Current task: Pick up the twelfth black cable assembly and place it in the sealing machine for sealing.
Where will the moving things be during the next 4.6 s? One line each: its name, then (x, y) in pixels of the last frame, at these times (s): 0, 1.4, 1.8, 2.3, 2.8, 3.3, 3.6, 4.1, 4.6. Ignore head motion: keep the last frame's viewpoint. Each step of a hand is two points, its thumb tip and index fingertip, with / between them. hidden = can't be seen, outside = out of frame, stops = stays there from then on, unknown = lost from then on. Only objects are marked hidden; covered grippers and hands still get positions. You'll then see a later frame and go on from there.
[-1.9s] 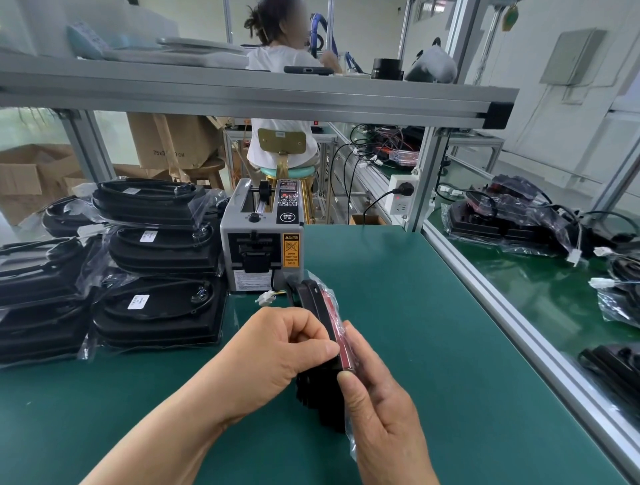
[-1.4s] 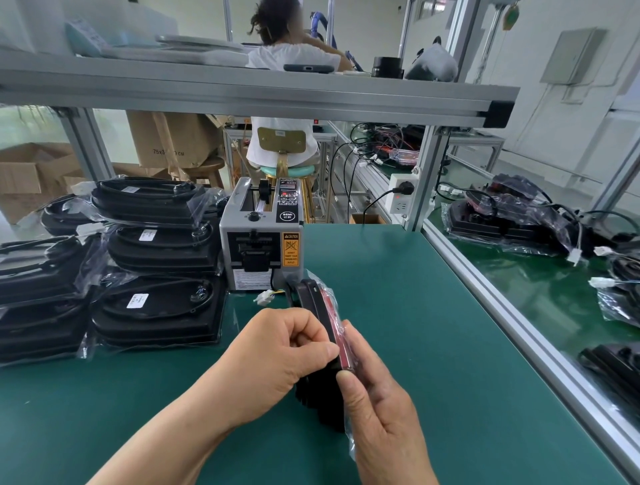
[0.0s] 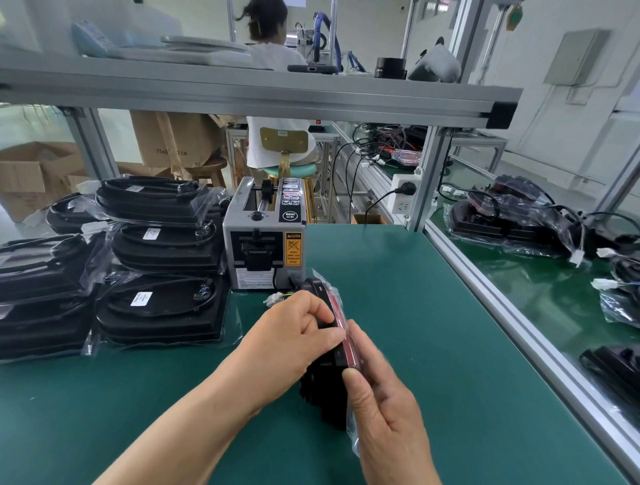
left hand: (343, 324)/(333, 320) (338, 320)/(332, 313) (342, 318)/(333, 315) (345, 368)/(336, 320) (338, 339)/(335, 312) (354, 349)/(349, 306) (345, 337)/(336, 295) (351, 348)/(336, 286) (344, 361)/(311, 345)
right hand: (344, 377)/(347, 327) (341, 376)/(344, 325) (341, 370)/(342, 325) (344, 374)/(343, 326) (348, 367)/(348, 326) (348, 365)/(352, 328) (338, 368)/(343, 323) (337, 375)/(339, 334) (298, 290)/(315, 287)

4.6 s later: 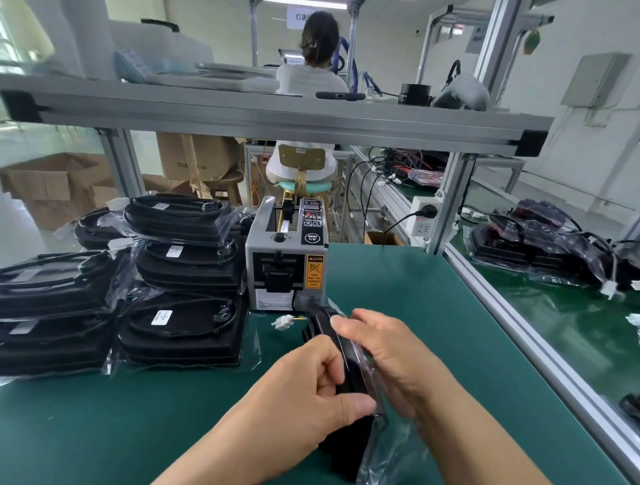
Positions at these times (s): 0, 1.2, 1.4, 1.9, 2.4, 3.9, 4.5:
black cable assembly in clear plastic bag: (350, 385) (339, 376) (340, 376) (336, 385) stops
left hand: (377, 404)/(339, 382) (280, 269)/(276, 273) (276, 268)/(273, 271) (334, 307)/(328, 317) (338, 311)/(333, 319) (346, 312)/(331, 315) (334, 322)/(330, 312)
right hand: (324, 320)/(338, 315) (350, 317)/(336, 325) (336, 321)/(333, 336) (347, 318)/(342, 343) (348, 315)/(338, 343) (346, 312)/(327, 327) (353, 314)/(341, 307)

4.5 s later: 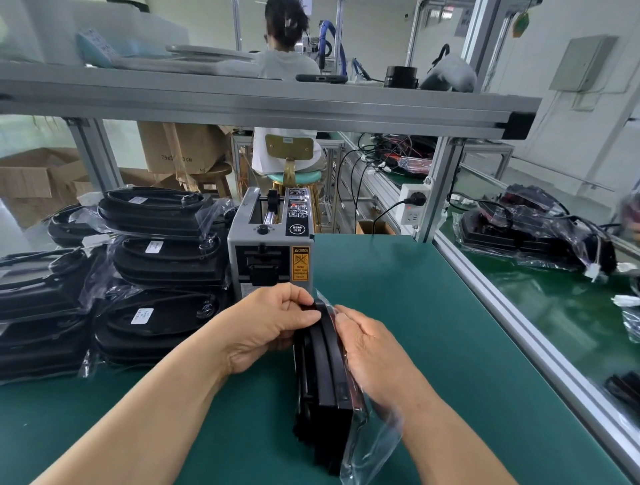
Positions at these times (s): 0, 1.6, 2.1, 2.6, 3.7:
black cable assembly in clear plastic bag: (324, 382) (335, 380) (325, 430) (146, 376) (149, 305)
left hand: (320, 314)/(315, 304) (276, 323)/(287, 329) (274, 415)/(274, 333) (74, 353)/(97, 363) (99, 310)/(83, 277)
right hand: (338, 305)/(327, 298) (347, 313)/(324, 330) unknown

